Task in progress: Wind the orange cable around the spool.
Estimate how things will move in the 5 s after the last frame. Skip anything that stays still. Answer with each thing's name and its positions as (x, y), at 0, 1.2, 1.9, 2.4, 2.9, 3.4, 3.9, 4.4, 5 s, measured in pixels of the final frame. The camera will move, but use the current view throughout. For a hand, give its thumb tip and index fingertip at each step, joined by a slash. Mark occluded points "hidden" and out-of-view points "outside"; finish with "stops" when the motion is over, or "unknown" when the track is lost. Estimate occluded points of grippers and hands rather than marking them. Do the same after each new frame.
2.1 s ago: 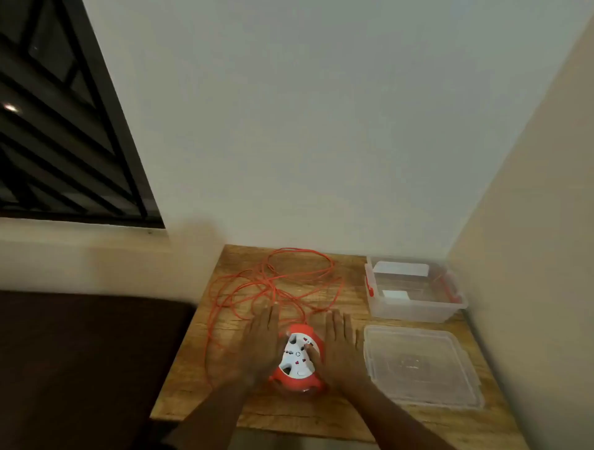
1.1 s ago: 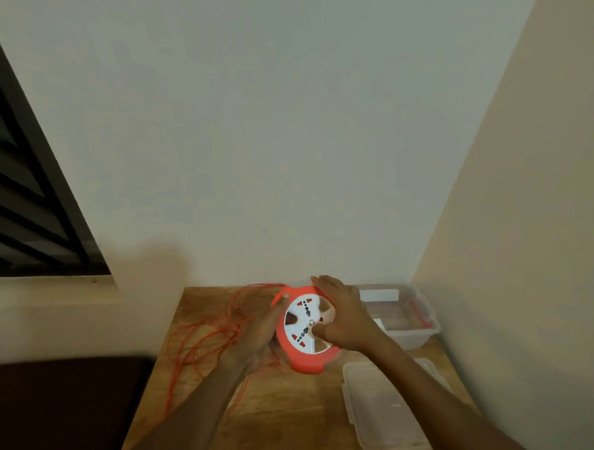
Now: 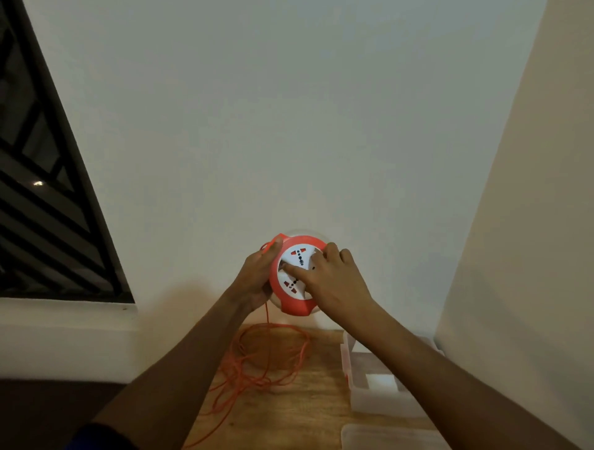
orange and white cable spool: (300, 273) (273, 291) (277, 290) (269, 294) (273, 295) (261, 298) (265, 297) (278, 304) (271, 304)
orange cable: (249, 373) (236, 358) (257, 349) (247, 351) (250, 349) (232, 352) (244, 347) (253, 341) (231, 356)
left hand: (282, 241)/(291, 245) (260, 262)/(272, 270) (268, 262)/(276, 266) (263, 259)/(276, 268) (265, 262)/(278, 269) (259, 261)/(272, 272) (262, 262)/(276, 269) (271, 268)/(283, 276) (268, 266)/(281, 278)
right hand: (304, 296)/(289, 258) (286, 308)/(270, 277) (282, 272)/(303, 279) (278, 313)/(272, 279) (281, 287)/(287, 280) (265, 309)/(274, 282) (276, 299)/(275, 286) (275, 286)/(296, 279) (280, 328)/(275, 294)

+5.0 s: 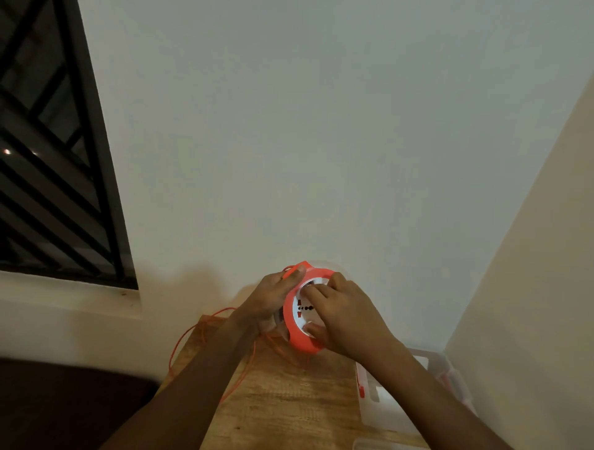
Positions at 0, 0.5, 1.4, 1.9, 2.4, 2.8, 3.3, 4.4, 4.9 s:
orange and white cable spool: (307, 307) (303, 309) (313, 301) (320, 304) (311, 305) (317, 355) (320, 339) (303, 284) (308, 289)
orange cable: (251, 357) (249, 357) (266, 340) (280, 344) (258, 345) (235, 328) (242, 335) (251, 359) (255, 362)
left hand: (302, 267)/(311, 280) (297, 267)/(308, 280) (309, 261)/(318, 275) (311, 263)/(319, 274) (312, 262)/(318, 273) (315, 317)/(318, 322) (315, 311)/(318, 305) (300, 252)/(303, 257) (313, 259)/(314, 257)
right hand: (310, 333)/(308, 297) (297, 302)/(317, 282) (310, 311)/(321, 279) (321, 284)/(335, 283) (314, 330)/(314, 296) (313, 334)/(318, 311) (320, 313)/(323, 294) (294, 293)/(304, 255) (303, 297)/(311, 255)

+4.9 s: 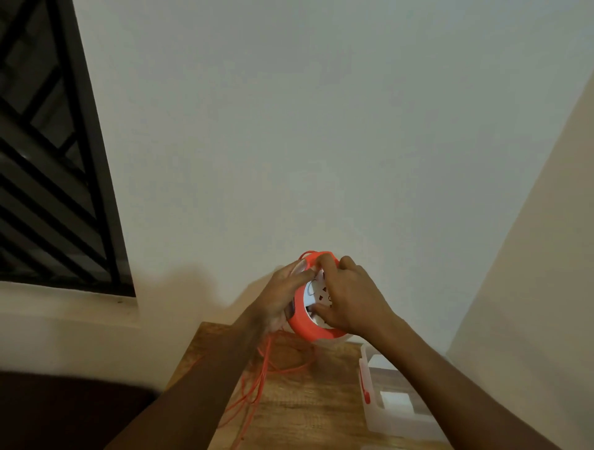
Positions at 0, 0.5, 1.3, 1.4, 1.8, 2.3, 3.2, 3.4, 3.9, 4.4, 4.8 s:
orange and white cable spool: (314, 297) (326, 288) (317, 296) (317, 295) (322, 292) (314, 297) (332, 278) (336, 281) (331, 296) (337, 302) (324, 297)
orange cable: (262, 373) (262, 377) (265, 379) (264, 378) (273, 404) (254, 394) (269, 400) (275, 400) (274, 396) (277, 385) (274, 383)
left hand: (318, 266)/(318, 263) (310, 254)/(311, 256) (310, 259)/(318, 263) (310, 260)/(318, 264) (313, 261)/(306, 263) (307, 261)/(312, 265) (312, 248)/(318, 250) (317, 251)/(319, 252) (320, 259)/(327, 264) (327, 264)/(332, 268) (312, 261)/(317, 265)
right hand: (309, 305)/(316, 262) (313, 270)/(343, 249) (316, 313)/(315, 266) (306, 300)/(318, 264) (329, 266)/(341, 280) (324, 323)/(313, 296) (323, 286)/(333, 249) (334, 280)/(345, 262) (342, 333)/(327, 302) (334, 263)/(343, 263) (320, 304)/(325, 266)

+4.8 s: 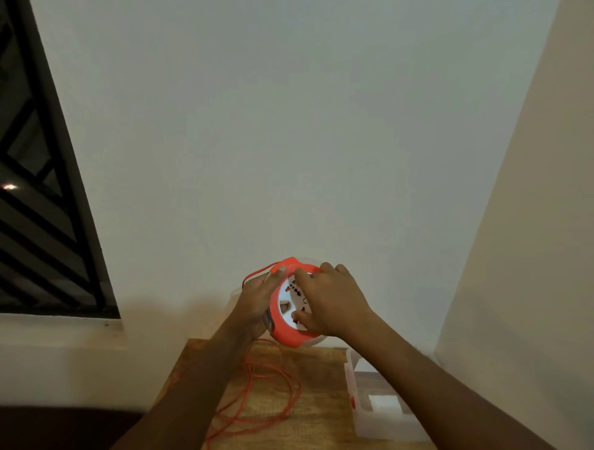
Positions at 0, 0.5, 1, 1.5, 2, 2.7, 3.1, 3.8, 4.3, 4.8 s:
orange and white cable spool: (296, 302) (296, 307) (302, 292) (295, 302) (305, 298) (292, 311) (299, 283) (295, 292) (302, 283) (309, 288)
orange cable: (249, 392) (248, 392) (254, 384) (253, 387) (255, 383) (253, 391) (259, 387) (260, 379) (258, 380) (257, 375)
left hand: (283, 268)/(291, 272) (284, 276)/(294, 281) (285, 261)/(295, 265) (283, 267)/(292, 271) (296, 263)/(298, 266) (283, 271)/(293, 278) (275, 254)/(286, 254) (278, 261)/(287, 263) (280, 256)/(287, 254) (284, 263)/(290, 264)
right hand: (292, 310)/(295, 272) (279, 305)/(292, 274) (304, 279)/(309, 267) (291, 317)/(289, 280) (308, 270)/(323, 263) (325, 338)/(283, 310) (288, 291)/(299, 250) (307, 318)/(278, 289) (286, 286)/(301, 254) (292, 315)/(297, 284)

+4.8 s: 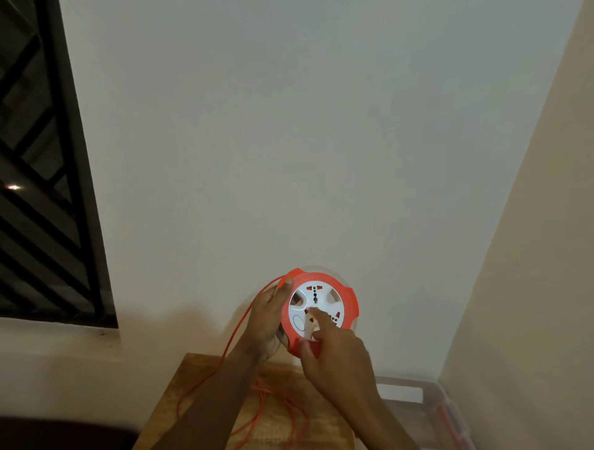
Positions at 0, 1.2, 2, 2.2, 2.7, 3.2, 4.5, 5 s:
orange and white cable spool: (317, 309) (300, 322) (307, 319) (313, 318) (305, 325) (304, 318) (308, 340) (306, 344)
orange cable: (262, 399) (258, 414) (257, 411) (258, 408) (261, 401) (259, 400) (258, 415) (259, 406)
left hand: (293, 281)/(298, 283) (281, 287)/(290, 289) (295, 284)/(298, 285) (299, 288)/(300, 287) (291, 287)/(300, 293) (287, 285)/(298, 286) (294, 299)/(305, 306) (298, 298)/(309, 308)
right hand: (300, 337)/(306, 305) (307, 324)/(316, 303) (296, 309)/(317, 280) (317, 293)/(334, 284) (320, 360)/(299, 315) (315, 328)/(312, 299) (345, 370)/(289, 325) (327, 358)/(284, 312)

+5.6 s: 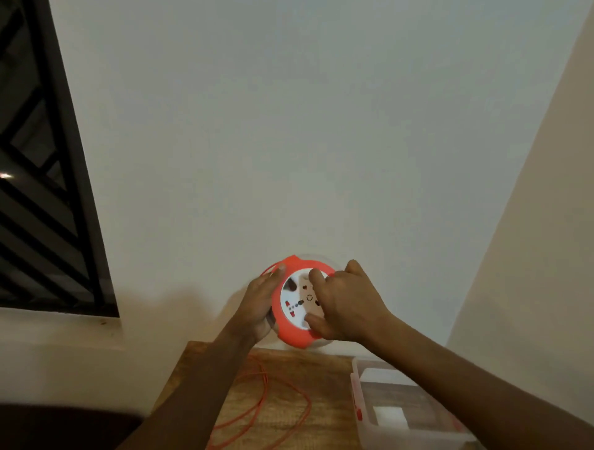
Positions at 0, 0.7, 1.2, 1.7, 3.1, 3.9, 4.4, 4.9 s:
orange and white cable spool: (305, 300) (300, 307) (296, 317) (301, 296) (300, 284) (307, 290) (313, 302) (311, 308)
orange cable: (264, 399) (259, 407) (255, 419) (251, 417) (260, 405) stops
left hand: (284, 269)/(296, 271) (284, 273)/(292, 272) (279, 281)/(289, 285) (273, 268)/(282, 267) (270, 258)/(276, 258) (279, 263)/(286, 263) (294, 266)/(301, 265) (299, 271)/(307, 271)
right hand: (308, 322)/(316, 283) (306, 323)/(293, 299) (315, 342)/(279, 311) (293, 291)/(305, 263) (305, 299)/(308, 273) (312, 299)/(313, 268) (322, 335)/(293, 315) (328, 342)/(299, 306)

